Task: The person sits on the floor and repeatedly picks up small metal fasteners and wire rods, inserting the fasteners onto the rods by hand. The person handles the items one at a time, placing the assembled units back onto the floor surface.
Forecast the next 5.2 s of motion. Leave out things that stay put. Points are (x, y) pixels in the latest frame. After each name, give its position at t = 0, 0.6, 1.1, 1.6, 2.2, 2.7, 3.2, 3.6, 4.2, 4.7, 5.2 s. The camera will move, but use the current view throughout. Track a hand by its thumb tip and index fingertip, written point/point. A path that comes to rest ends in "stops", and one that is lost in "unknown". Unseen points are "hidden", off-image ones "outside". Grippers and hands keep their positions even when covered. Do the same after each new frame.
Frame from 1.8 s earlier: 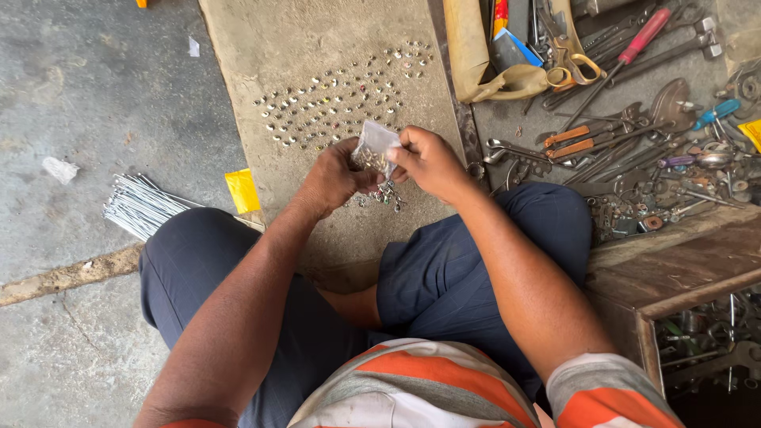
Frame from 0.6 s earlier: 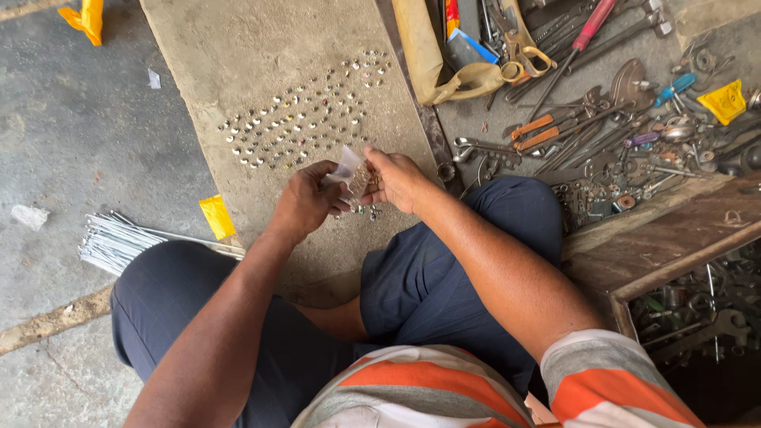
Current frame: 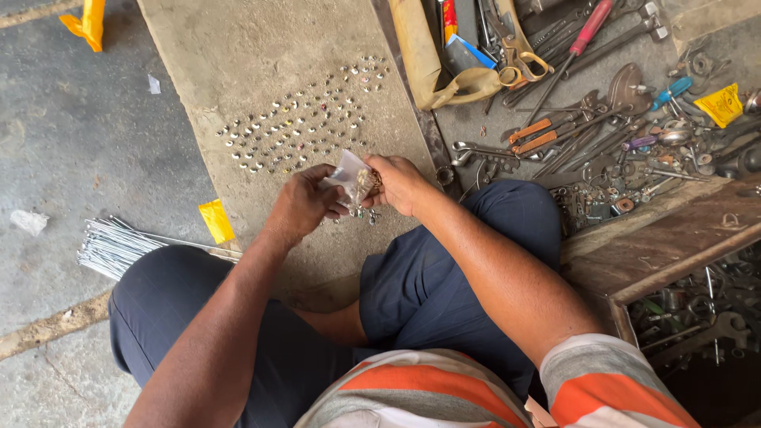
small clear plastic bag: (350, 177) (347, 179) (334, 178) (334, 178) (332, 182) (317, 173) (398, 116) (420, 100) stops
handful of small brass fasteners: (370, 181) (371, 183) (359, 191) (368, 181) (368, 178) hidden hidden hidden hidden (296, 180) (220, 202)
left hand: (340, 188)/(345, 177) (339, 191)/(342, 178) (348, 192)/(338, 183) (351, 194)/(342, 186) (346, 202)/(342, 186) (333, 191)/(331, 175) (336, 190)/(339, 178) (338, 188)/(341, 179) (277, 150)/(309, 152) (294, 163)/(308, 157) (210, 184)/(227, 169)
right hand: (369, 155)/(358, 171) (369, 159)/(360, 170) (355, 176)/(353, 179) (364, 163)/(354, 173) (365, 159)/(355, 171) (347, 171)/(349, 169) (416, 126)/(417, 124) (454, 115)/(460, 112) (294, 178)/(284, 169) (357, 167)/(358, 161) (349, 202)/(346, 189)

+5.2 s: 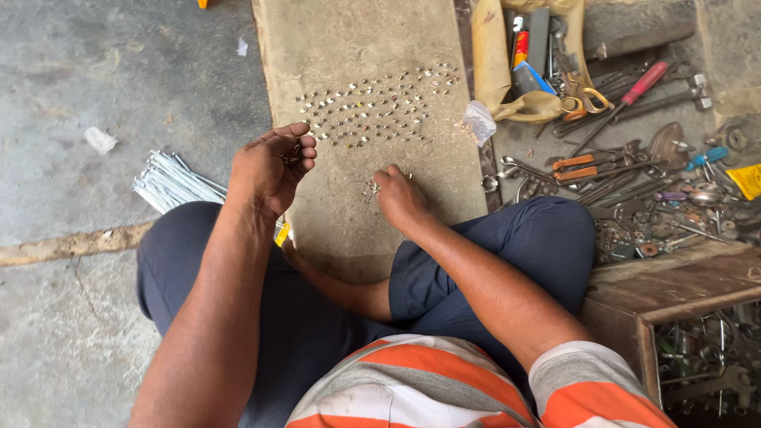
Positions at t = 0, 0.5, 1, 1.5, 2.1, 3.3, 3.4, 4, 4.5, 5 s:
handful of small brass fasteners: (291, 155) (232, 204) (260, 226) (265, 183) hidden hidden hidden hidden hidden hidden
left hand: (290, 136)/(306, 128) (226, 174)/(240, 170) (246, 208)/(247, 196) (255, 163)/(258, 158) (270, 162)/(268, 161) (311, 168)/(317, 177) (307, 168)/(317, 179) (278, 163)/(284, 160) (285, 168)/(289, 167) (311, 179)/(313, 176)
right hand: (380, 195)/(381, 182) (372, 192)/(369, 188) (355, 205)/(352, 197) (346, 207)/(335, 190) (326, 183)/(323, 174) (313, 175)/(312, 169) (319, 178)/(318, 171) (316, 139)/(314, 131) (316, 189)/(316, 187) (317, 173)/(318, 171)

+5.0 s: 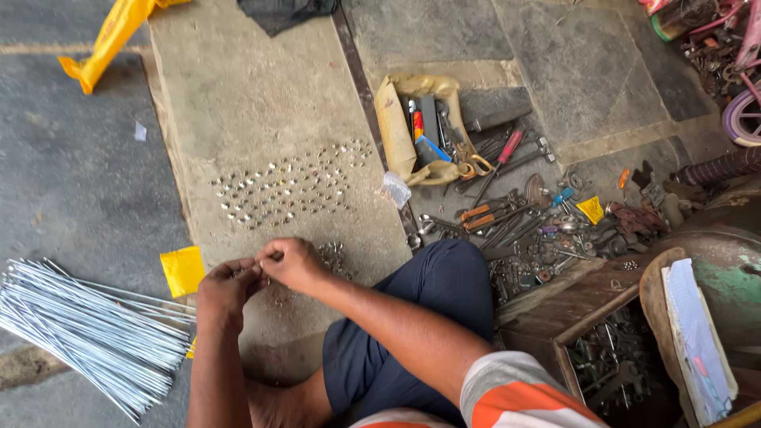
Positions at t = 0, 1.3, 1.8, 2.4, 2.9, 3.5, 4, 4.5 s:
left hand: (253, 269)/(252, 265) (215, 262)/(220, 258) (230, 250)/(230, 260) (249, 258)/(253, 263) (252, 256)/(258, 261) (248, 256)/(261, 260) (234, 256)/(234, 257) (232, 256)/(229, 255)
right hand: (260, 263)/(260, 260) (247, 227)/(247, 227) (273, 282)/(269, 276) (262, 257)/(262, 252) (261, 257)/(260, 256) (263, 261)/(265, 254) (282, 233)/(283, 229) (284, 261)/(280, 260)

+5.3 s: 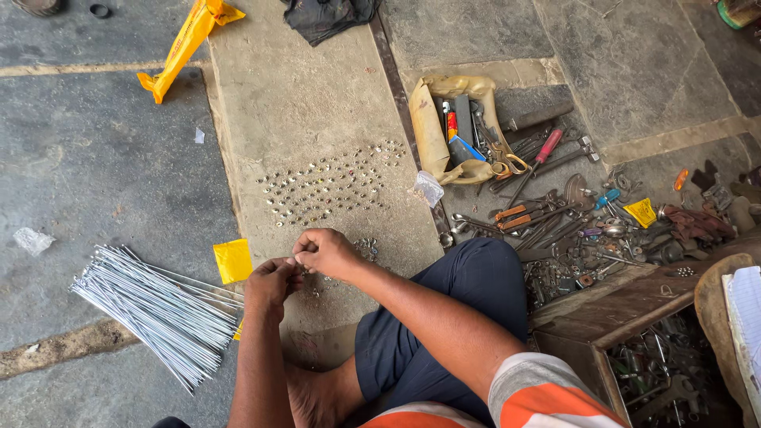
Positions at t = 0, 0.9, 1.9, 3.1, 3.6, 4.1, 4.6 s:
left hand: (291, 259)/(294, 264) (272, 252)/(275, 259) (282, 256)/(285, 259) (265, 254)/(268, 253) (269, 256)/(267, 257) (286, 258)/(290, 263) (284, 257)/(289, 262)
right hand: (299, 257)/(299, 255) (314, 236)/(314, 230) (297, 258)/(299, 251) (291, 230)/(293, 226) (303, 275)/(308, 273) (295, 254)/(296, 252) (293, 257)/(294, 255)

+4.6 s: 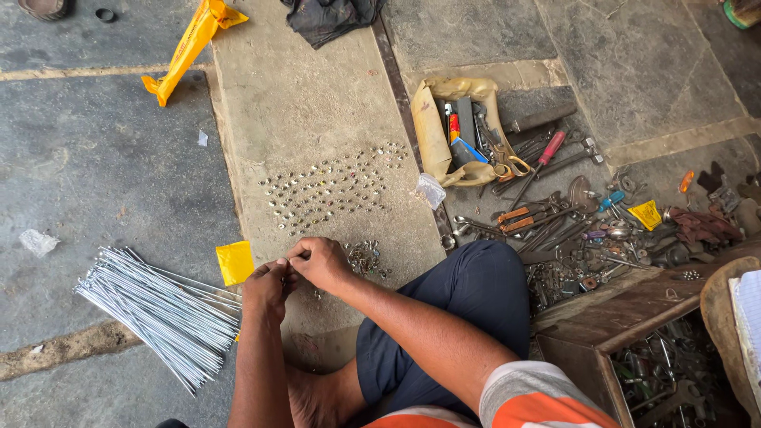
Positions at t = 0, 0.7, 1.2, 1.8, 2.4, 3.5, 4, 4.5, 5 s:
left hand: (282, 259)/(287, 264) (273, 260)/(276, 255) (273, 257)/(274, 257) (284, 260)/(284, 264) (292, 263)/(297, 266) (282, 259)/(284, 258) (281, 264)/(284, 260) (300, 265)/(299, 260) (301, 266)/(300, 260)
right hand: (290, 259)/(292, 257) (334, 227)/(333, 223) (316, 241)/(313, 235) (316, 264)/(316, 253) (302, 261)/(303, 259) (324, 232)/(325, 229) (323, 258)/(318, 257) (308, 261)/(307, 257) (305, 267)/(305, 263)

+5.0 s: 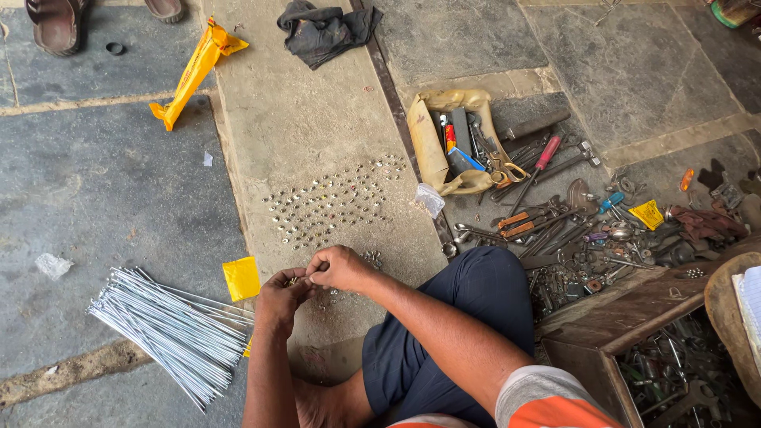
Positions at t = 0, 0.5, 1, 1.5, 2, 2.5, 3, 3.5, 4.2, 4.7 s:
left hand: (307, 279)/(306, 273) (288, 273)/(293, 268) (288, 272)/(289, 272) (300, 275)/(301, 276) (298, 272)/(304, 278) (296, 274)/(301, 272) (294, 272)/(300, 272) (294, 269)/(298, 272) (278, 271)/(292, 275) (277, 279)/(277, 274)
right hand: (310, 280)/(310, 276) (342, 240)/(342, 237) (327, 268)/(325, 265) (308, 273)/(309, 271) (305, 277)/(307, 273) (341, 231)/(341, 226) (331, 231)/(331, 230) (307, 260)/(305, 256) (293, 275)/(294, 270) (260, 205)/(261, 204)

